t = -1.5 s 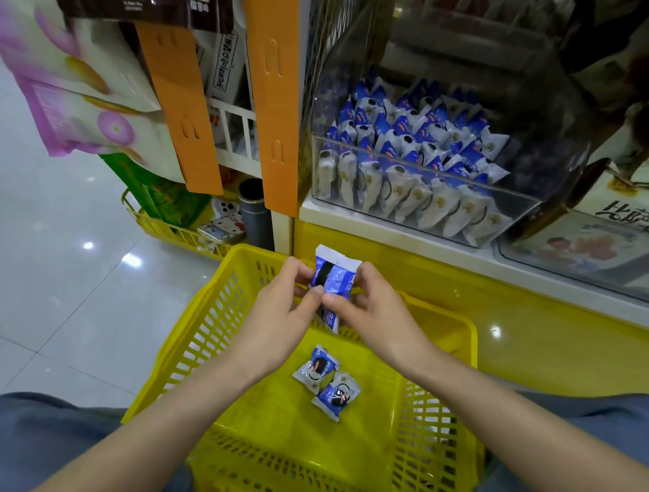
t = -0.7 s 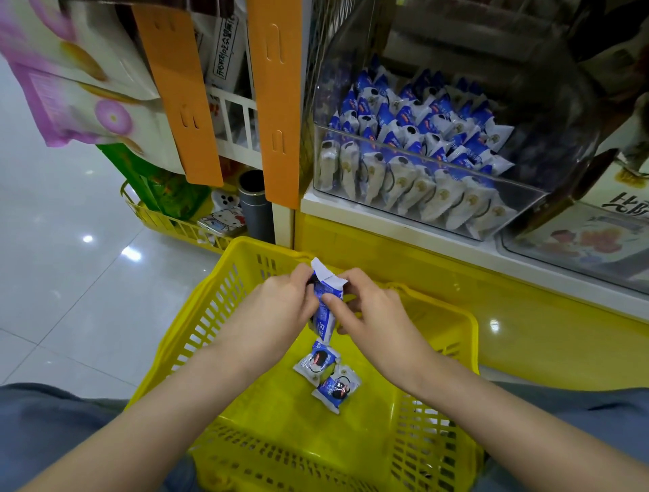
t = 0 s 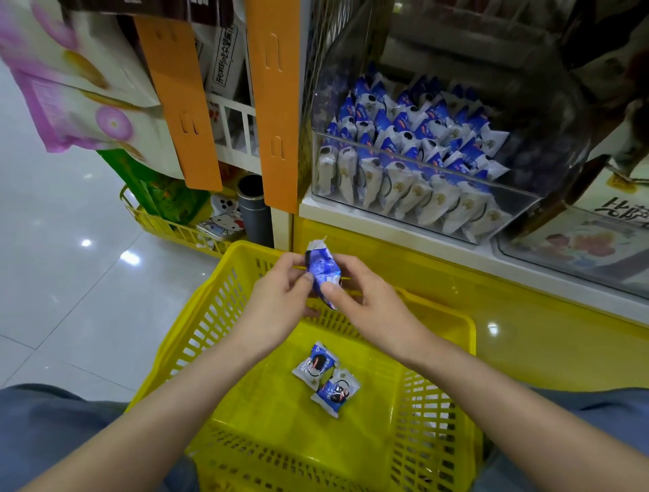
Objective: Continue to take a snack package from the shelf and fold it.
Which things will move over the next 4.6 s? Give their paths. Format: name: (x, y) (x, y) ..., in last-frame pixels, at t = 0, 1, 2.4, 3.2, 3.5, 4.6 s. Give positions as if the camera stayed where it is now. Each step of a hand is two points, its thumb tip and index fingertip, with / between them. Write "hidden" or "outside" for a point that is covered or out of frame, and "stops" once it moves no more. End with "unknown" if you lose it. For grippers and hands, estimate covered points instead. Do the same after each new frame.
blue and white snack packet: (323, 270) (427, 137) (381, 81) (379, 82) hidden hidden
blue and white snack packet: hidden hidden hidden hidden (414, 38) (349, 295)
left hand: (312, 269)/(322, 262) (356, 118)/(364, 121) (372, 134)/(366, 155) (372, 139)/(365, 156) (371, 144)/(368, 159) (344, 257)/(346, 272)
right hand: (318, 283)/(314, 256) (422, 145)/(421, 131) (386, 69)/(388, 76) (410, 73)/(415, 77) (427, 10)/(433, 6) (350, 261)/(352, 275)

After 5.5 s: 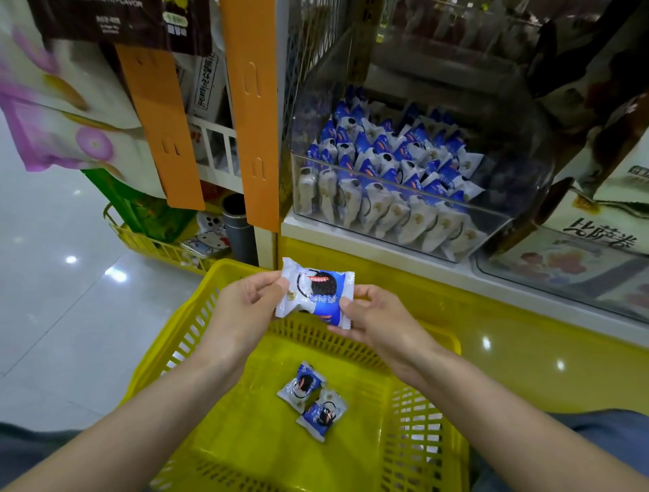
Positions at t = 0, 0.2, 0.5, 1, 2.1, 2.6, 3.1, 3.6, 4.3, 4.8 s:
blue and white snack packet: (316, 293) (313, 290) (310, 322) (321, 326) (320, 282) (314, 299) (318, 291) (301, 279) (371, 176) (405, 83)
left hand: (286, 275)/(301, 272) (276, 274)/(282, 284) (301, 286)/(301, 296) (311, 282)/(312, 292) (322, 300)/(314, 266) (307, 282)/(302, 271) (306, 291)/(307, 266) (305, 254)/(312, 258) (319, 136)/(341, 144) (344, 160)/(337, 180)
right hand: (336, 295)/(334, 291) (331, 294)/(330, 287) (308, 293)/(305, 273) (314, 285)/(315, 288) (322, 283)/(321, 274) (301, 306)/(315, 297) (310, 297)/(320, 289) (299, 299)/(301, 272) (375, 195)/(378, 181) (408, 82)/(416, 83)

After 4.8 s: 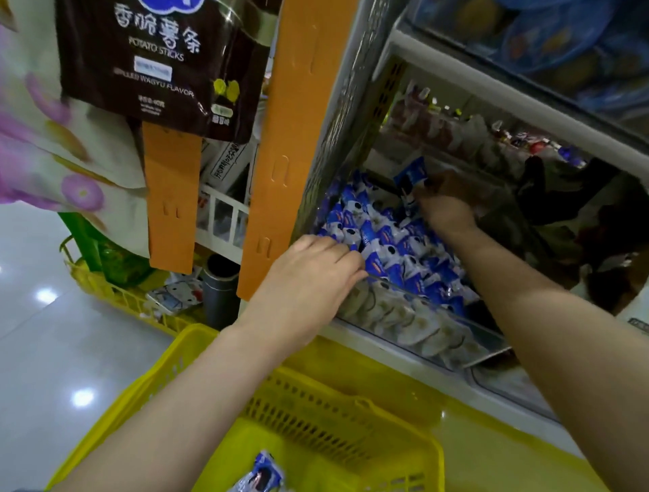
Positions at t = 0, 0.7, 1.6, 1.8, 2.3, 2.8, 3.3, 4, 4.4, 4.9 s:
blue and white snack packet: (412, 183) (384, 195) hidden hidden hidden hidden hidden hidden hidden hidden
blue and white snack packet: hidden hidden (408, 178) (405, 180) (341, 384) (300, 448) (299, 401) (278, 395) (272, 450) (302, 399)
left hand: (364, 264)/(348, 276) (364, 262)/(356, 276) (363, 265)/(357, 278) (366, 268)/(372, 261) (331, 345)/(334, 352) (307, 379)/(304, 408) (308, 406)/(297, 379) (259, 370)/(258, 379) (280, 392)/(281, 410) (276, 383)/(264, 394)
right hand: (415, 183)/(421, 184) (386, 190)/(381, 203) (419, 164)/(421, 161) (426, 157)/(419, 156) (357, 338)/(354, 347) (305, 396)/(310, 404) (330, 376)/(326, 382) (295, 415)/(306, 399) (288, 403)/(286, 416) (313, 384)/(315, 389)

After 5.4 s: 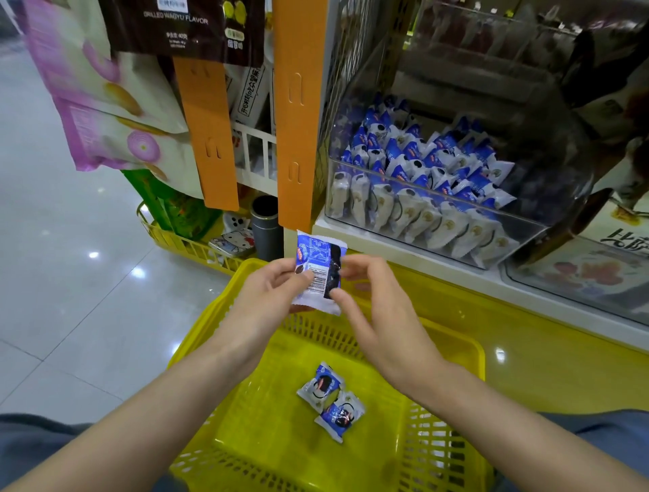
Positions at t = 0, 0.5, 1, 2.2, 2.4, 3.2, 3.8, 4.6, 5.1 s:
blue and white snack packet: (318, 272) (339, 279) (345, 285) (335, 300) (331, 302) (324, 304) (329, 279) (446, 82) (429, 107)
left hand: (314, 269)/(322, 260) (345, 291)/(341, 261) (335, 288)/(335, 281) (322, 303)/(329, 275) (316, 303)/(325, 282) (304, 270)/(330, 287) (297, 250)/(319, 262) (384, 173)/(375, 186) (384, 173)/(379, 187)
right hand: (327, 290)/(330, 262) (341, 276)/(337, 274) (335, 282)/(338, 270) (325, 297)/(334, 281) (322, 298)/(330, 284) (304, 314)/(330, 276) (317, 302)/(322, 269) (450, 80)/(466, 78) (438, 114)/(444, 102)

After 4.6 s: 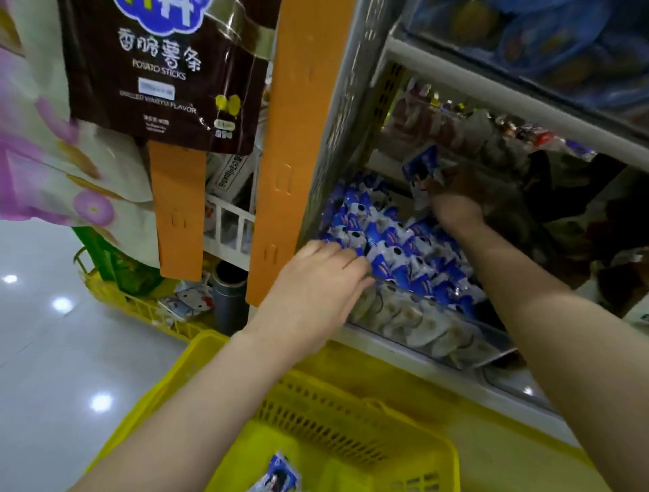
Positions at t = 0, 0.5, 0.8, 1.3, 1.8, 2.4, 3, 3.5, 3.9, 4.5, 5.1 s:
blue and white snack packet: (424, 174) (406, 191) (395, 199) hidden hidden hidden hidden hidden hidden hidden hidden
blue and white snack packet: hidden hidden hidden hidden (436, 189) (337, 366) (298, 459) (300, 396) (288, 432) (308, 392) (284, 425)
left hand: (371, 274)/(358, 279) (370, 273)/(362, 281) (370, 274)/(363, 280) (370, 272)/(367, 278) (371, 276)/(368, 280) (287, 328)/(323, 332) (294, 392)/(305, 413) (279, 374)/(284, 375) (289, 392)/(297, 407) (272, 372)/(292, 411) (282, 415)/(280, 387)
right hand: (428, 174)/(441, 173) (414, 199)/(420, 189) (399, 198)/(404, 197) (434, 201)/(432, 203) (443, 170)/(447, 170) (359, 358)/(357, 352) (305, 413)/(309, 426) (317, 415)/(316, 398) (293, 425)/(300, 390) (332, 391)/(332, 392) (299, 417)/(279, 413)

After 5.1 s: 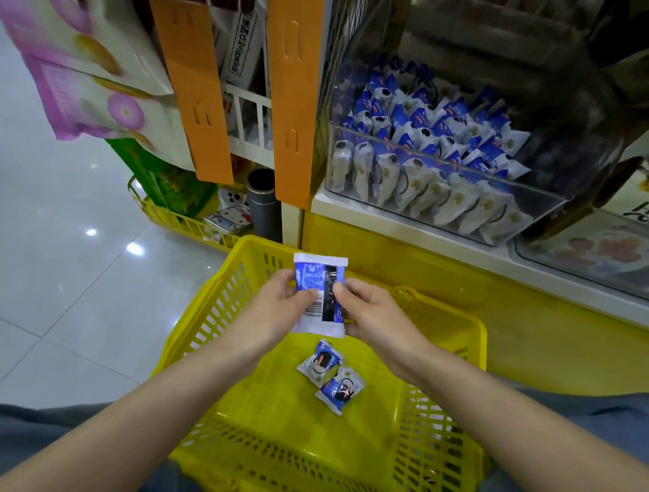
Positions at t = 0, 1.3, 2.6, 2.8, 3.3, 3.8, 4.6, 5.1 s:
blue and white snack packet: (319, 294) (282, 306) (333, 156) (429, 85) (483, 57) (455, 74) hidden hidden
left hand: (316, 286)/(314, 267) (266, 289)/(283, 284) (257, 182)/(270, 186) (358, 130)/(358, 115) (405, 138)/(381, 151) (405, 138)/(386, 150) (405, 135)/(387, 150) (394, 138)/(394, 139)
right hand: (331, 285)/(314, 286) (275, 308)/(279, 281) (343, 155)/(341, 128) (441, 72)/(446, 54) (485, 65)/(503, 59) (456, 76)/(462, 67) (486, 88)/(489, 92) (441, 11)/(433, 5)

